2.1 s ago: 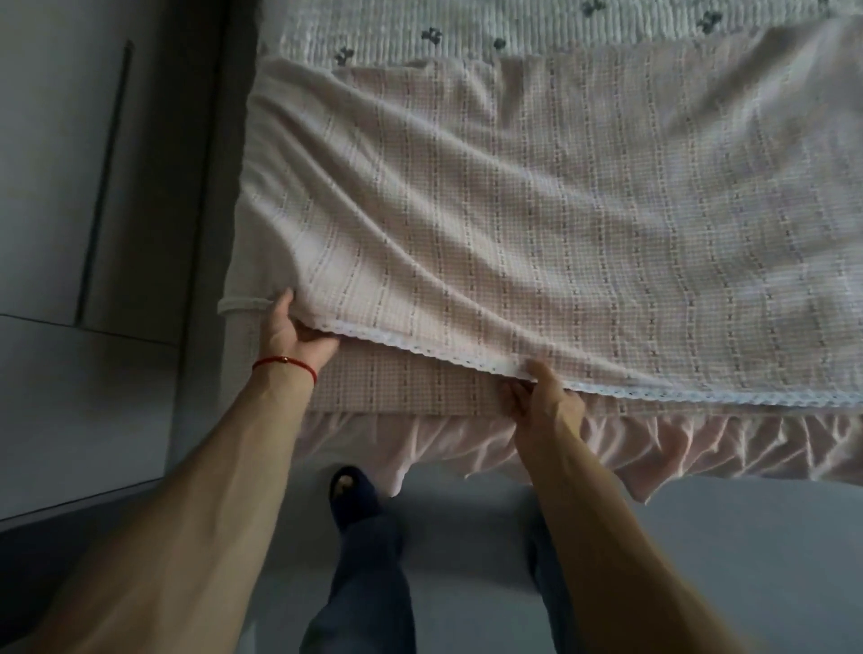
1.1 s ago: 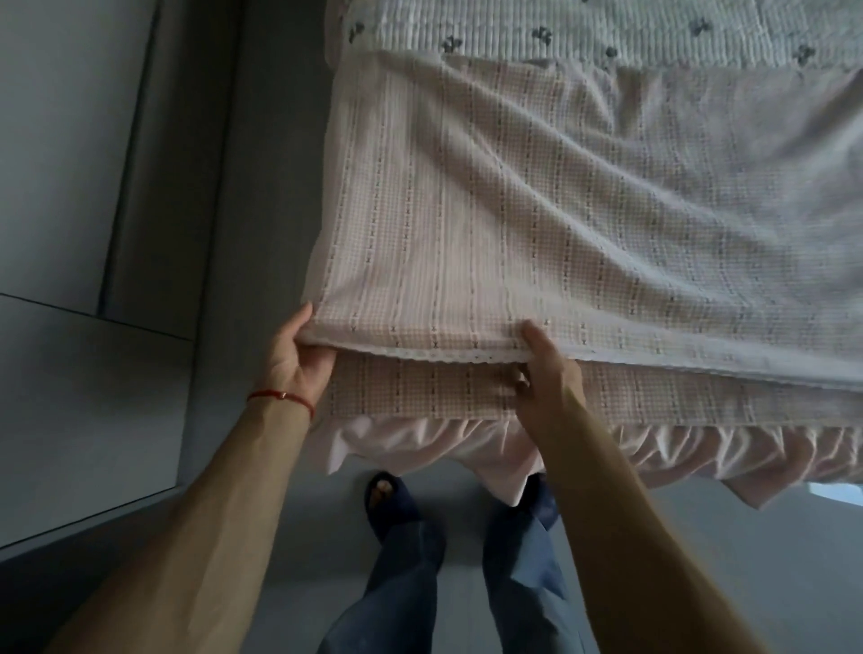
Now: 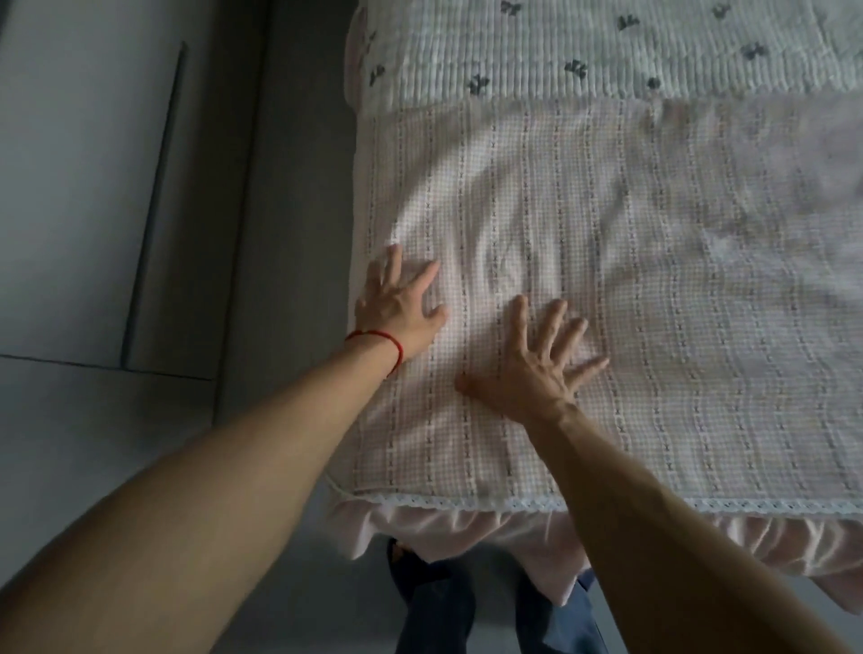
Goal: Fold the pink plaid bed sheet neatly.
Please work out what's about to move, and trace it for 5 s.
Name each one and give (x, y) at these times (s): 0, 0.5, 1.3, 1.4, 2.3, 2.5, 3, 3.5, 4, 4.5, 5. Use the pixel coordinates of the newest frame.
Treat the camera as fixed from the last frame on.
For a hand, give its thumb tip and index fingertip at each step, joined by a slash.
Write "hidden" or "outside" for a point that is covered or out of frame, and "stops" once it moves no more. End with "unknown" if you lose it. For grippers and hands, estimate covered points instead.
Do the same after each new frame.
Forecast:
pink plaid bed sheet: (614, 303) (615, 279) (642, 256) (620, 266) (607, 273) (601, 252) (602, 274) (587, 262) (650, 79) outside outside
left hand: (443, 305)/(433, 259) (463, 215)/(444, 126) (462, 212)/(443, 128) (460, 213)/(440, 130) (417, 197)/(447, 124) (420, 200)/(445, 130) (419, 189)/(439, 142) (387, 139)/(373, 121) (265, 2)/(274, 16) outside outside
right hand: (451, 378)/(528, 295) (459, 362)/(525, 305) (459, 363)/(544, 289) (458, 360)/(543, 287) (396, 442)/(412, 493) (386, 427)/(400, 424) (381, 453)/(366, 475) (331, 439)/(323, 456) (203, 407)/(214, 420) (55, 460)/(102, 464) (133, 453)/(146, 467)

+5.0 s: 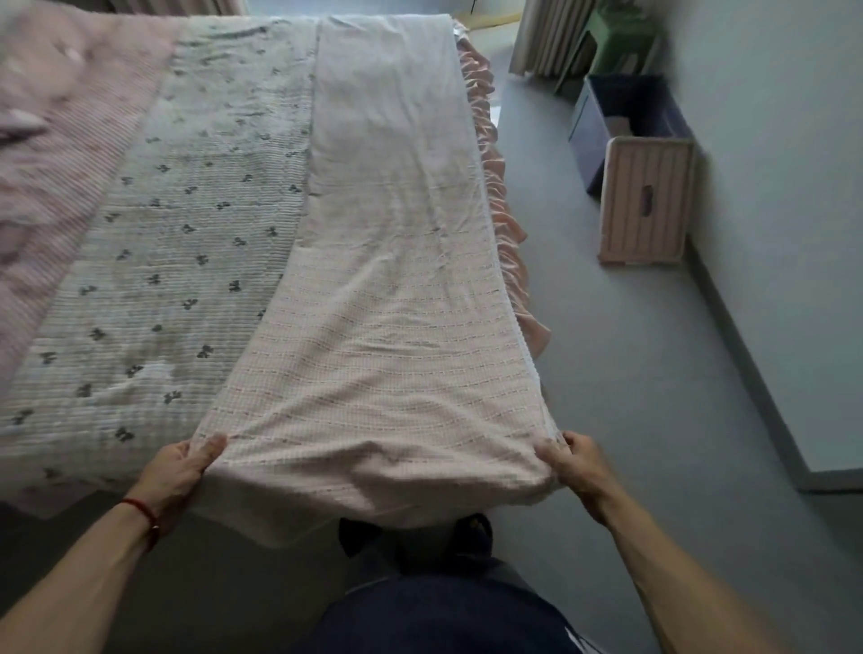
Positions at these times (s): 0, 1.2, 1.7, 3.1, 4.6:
pink plaid bed sheet: (391, 270) (406, 290) (414, 284) (402, 271) (406, 288)
left hand: (223, 434)/(232, 450) (250, 523)/(227, 560) (238, 482)/(244, 494) (291, 312)/(288, 320) (349, 317)/(348, 294)
right hand: (534, 437)/(538, 452) (581, 502)/(577, 486) (594, 488)/(581, 457) (488, 300)/(510, 289) (468, 307)/(476, 288)

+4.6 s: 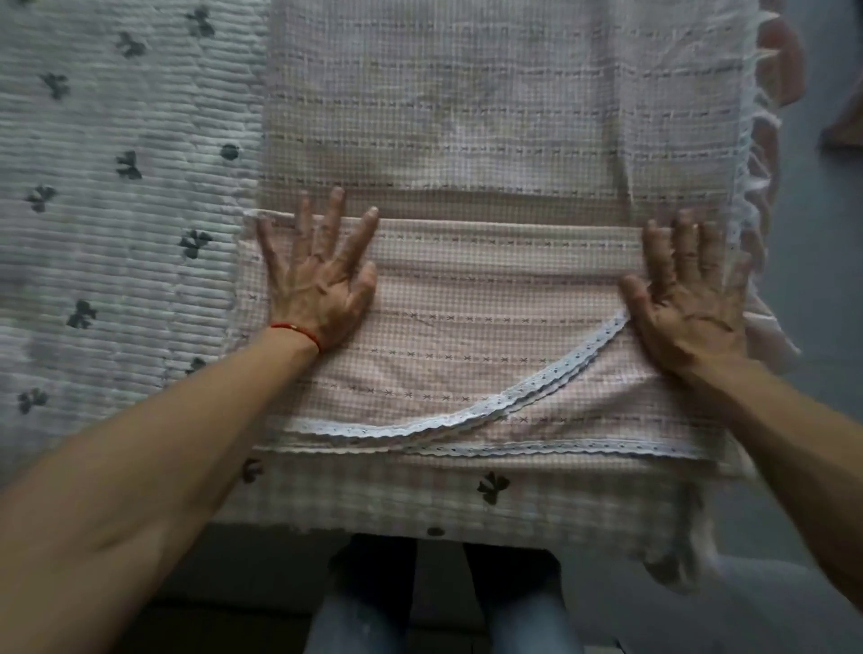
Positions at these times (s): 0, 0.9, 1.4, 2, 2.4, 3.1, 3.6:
pink plaid bed sheet: (499, 216) (498, 192) outside outside outside outside outside
left hand: (368, 268)/(369, 214) (316, 474)/(314, 380) (156, 365)/(195, 315) outside/(263, 34) (261, 75)/(256, 124) outside (358, 15)/outside
right hand: (631, 282)/(656, 231) (564, 489)/(565, 391) (779, 374)/(783, 354) outside/(747, 3) (719, 107)/(725, 115) outside outside

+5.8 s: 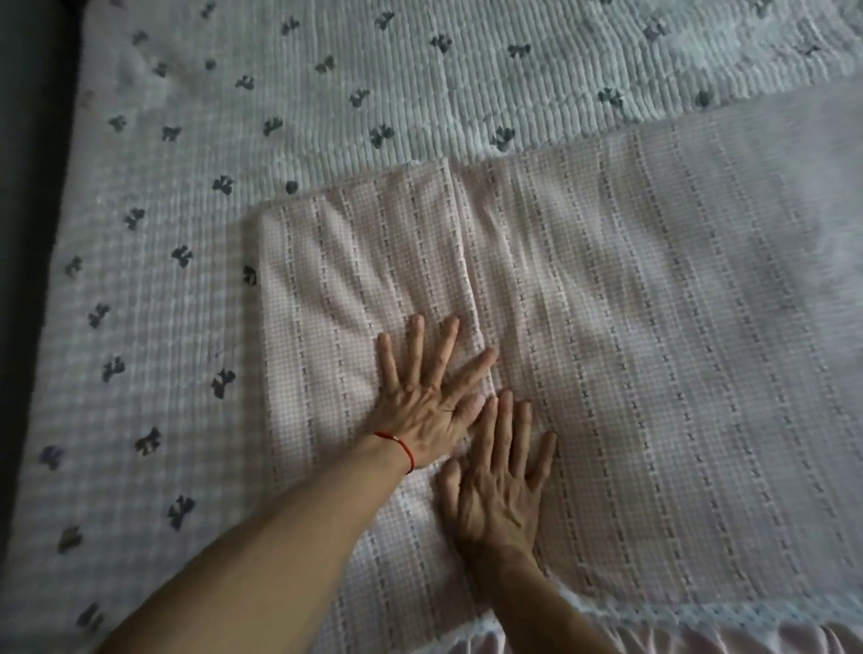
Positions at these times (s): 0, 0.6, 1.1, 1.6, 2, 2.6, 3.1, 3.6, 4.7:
pink plaid bed sheet: (580, 364) (621, 393) outside outside outside (795, 288) (787, 277) (739, 304) outside
left hand: (479, 395)/(483, 342) (313, 402)/(276, 395) (591, 331)/(545, 272) (718, 405)/(698, 361) (628, 384)/(613, 327) (566, 195)/(544, 160) (565, 187)/(536, 141) (558, 181)/(530, 142) (757, 375)/(717, 336)
right hand: (456, 456)/(497, 403) (445, 494)/(439, 437) (652, 432)/(566, 422) outside/(860, 513) (840, 475)/(845, 491) (739, 160)/(743, 151) (659, 231)/(673, 170) (655, 230)/(670, 169) outside/(828, 416)

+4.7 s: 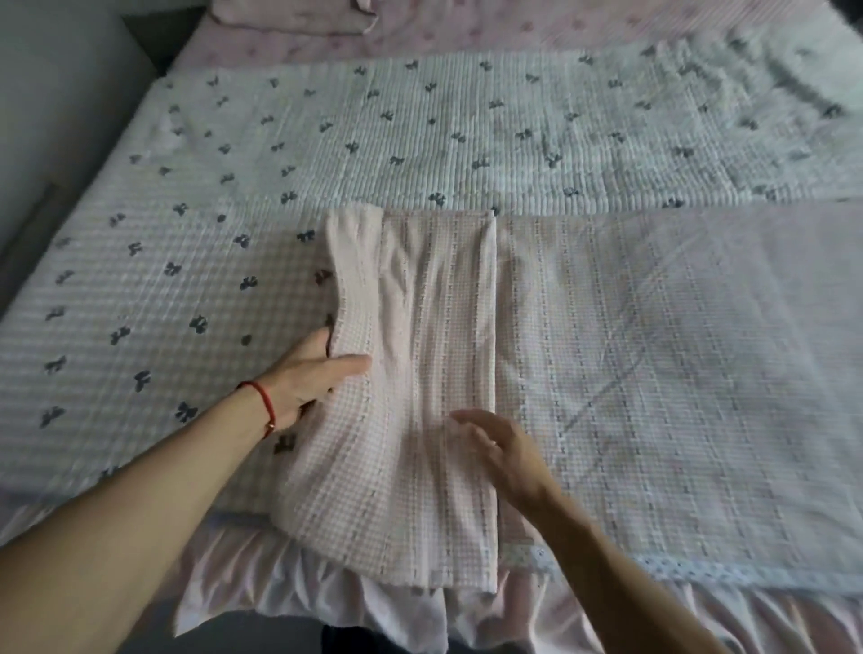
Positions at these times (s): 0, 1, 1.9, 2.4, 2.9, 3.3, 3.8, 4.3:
pink plaid bed sheet: (580, 391) (784, 397) (706, 333) (691, 305) (692, 318) (686, 361) (721, 380) (832, 394)
left hand: (372, 361)/(374, 340) (586, 387)/(589, 349) (561, 243)/(547, 213) (551, 250)/(536, 213) (553, 251)/(536, 216) (557, 253)/(535, 223) (559, 371)/(531, 333) (628, 357)/(574, 329)
right hand: (466, 424)/(452, 415) (739, 466)/(750, 475) (666, 234)/(671, 246) (669, 207)/(702, 177) (647, 324)/(661, 282) (646, 348)/(663, 303) (651, 356)/(665, 306) (756, 479)/(717, 430)

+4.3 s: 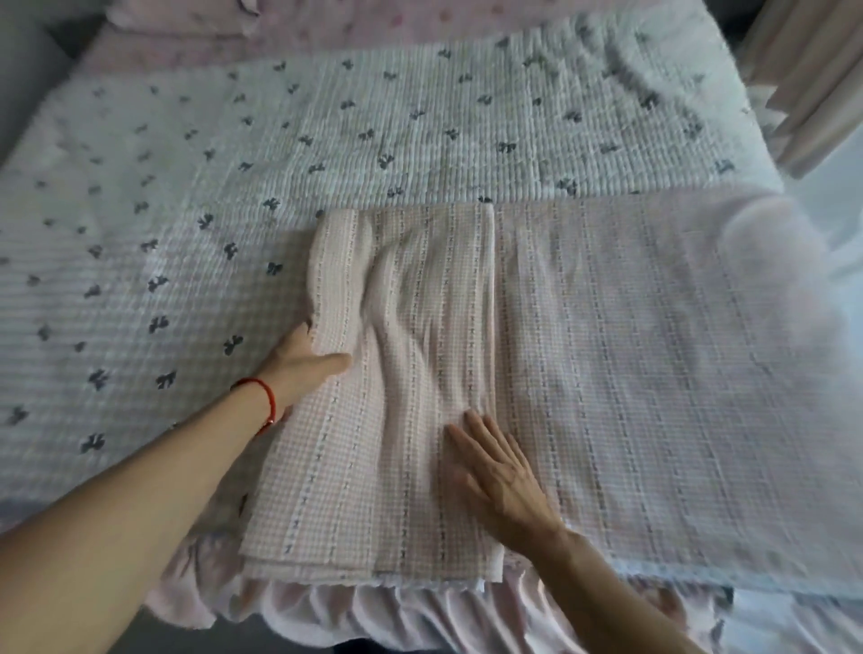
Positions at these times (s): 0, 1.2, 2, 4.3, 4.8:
pink plaid bed sheet: (546, 384) (686, 390) (652, 326) hidden outside
left hand: (357, 355)/(334, 328) (579, 340)/(570, 298) (594, 254)/(592, 217) unknown
right hand: (456, 465)/(453, 419) (761, 478)/(783, 488) (650, 241)/(683, 211) unknown

